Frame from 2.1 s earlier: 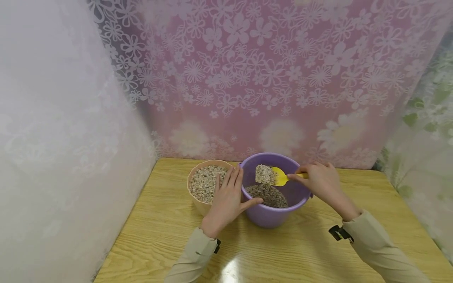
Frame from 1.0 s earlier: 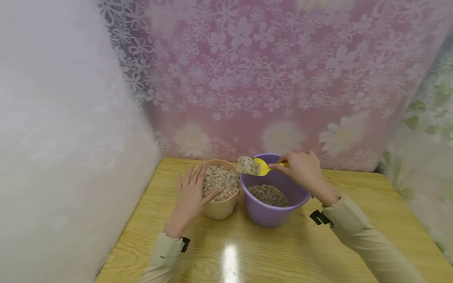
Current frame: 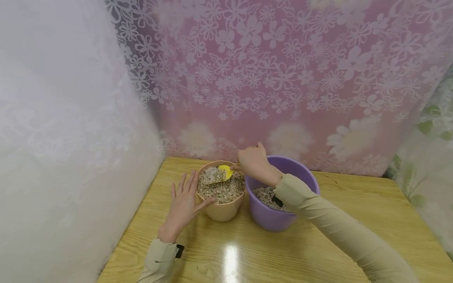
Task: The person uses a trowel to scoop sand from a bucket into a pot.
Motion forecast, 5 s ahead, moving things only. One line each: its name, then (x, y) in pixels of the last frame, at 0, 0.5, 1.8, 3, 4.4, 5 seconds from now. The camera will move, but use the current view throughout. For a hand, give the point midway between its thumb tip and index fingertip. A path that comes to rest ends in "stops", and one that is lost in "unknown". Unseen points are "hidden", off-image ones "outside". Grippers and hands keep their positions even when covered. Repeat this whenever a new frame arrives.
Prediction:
yellow plastic trowel: (226, 172) (230, 166) (249, 154) (289, 183) (269, 196) (272, 192)
right hand: (242, 170) (246, 163) (268, 152) (304, 172) (281, 188) (287, 188)

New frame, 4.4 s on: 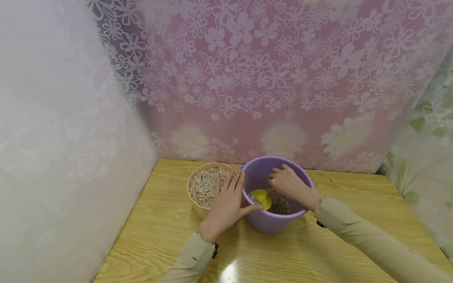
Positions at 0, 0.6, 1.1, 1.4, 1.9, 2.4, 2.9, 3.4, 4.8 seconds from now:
yellow plastic trowel: (264, 198) (267, 194) (274, 185) (280, 184) (286, 185) (281, 177) (246, 175) (222, 182) (231, 172)
right hand: (275, 190) (282, 189) (291, 185) (297, 186) (303, 188) (298, 182) (262, 178) (241, 182) (246, 165)

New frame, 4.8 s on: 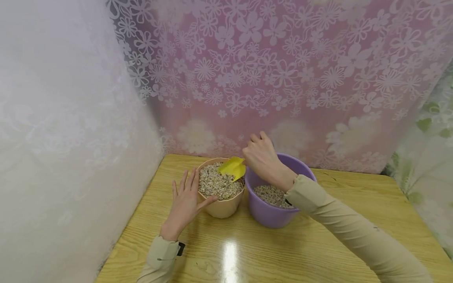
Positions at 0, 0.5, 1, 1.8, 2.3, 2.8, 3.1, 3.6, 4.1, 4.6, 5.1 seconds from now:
yellow plastic trowel: (237, 167) (248, 148) (279, 161) (287, 189) (281, 189) (279, 191) (275, 190) (269, 192) (268, 195) (272, 184) (279, 180)
right hand: (253, 160) (266, 147) (299, 164) (302, 179) (294, 181) (293, 184) (289, 186) (282, 185) (281, 191) (290, 185) (298, 184)

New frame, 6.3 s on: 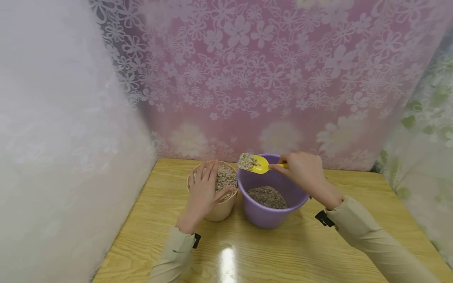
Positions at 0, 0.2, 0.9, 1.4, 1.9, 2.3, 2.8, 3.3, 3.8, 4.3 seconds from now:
yellow plastic trowel: (261, 164) (244, 164) (218, 168) (223, 164) (231, 173) (230, 178) (249, 164) (273, 181) (266, 193) (266, 196)
left hand: (230, 173) (212, 171) (204, 180) (203, 180) (204, 180) (201, 182) (214, 178) (252, 181) stops
right hand: (279, 168) (262, 167) (235, 166) (239, 163) (248, 169) (251, 178) (272, 170) (290, 184) (283, 193) (279, 189)

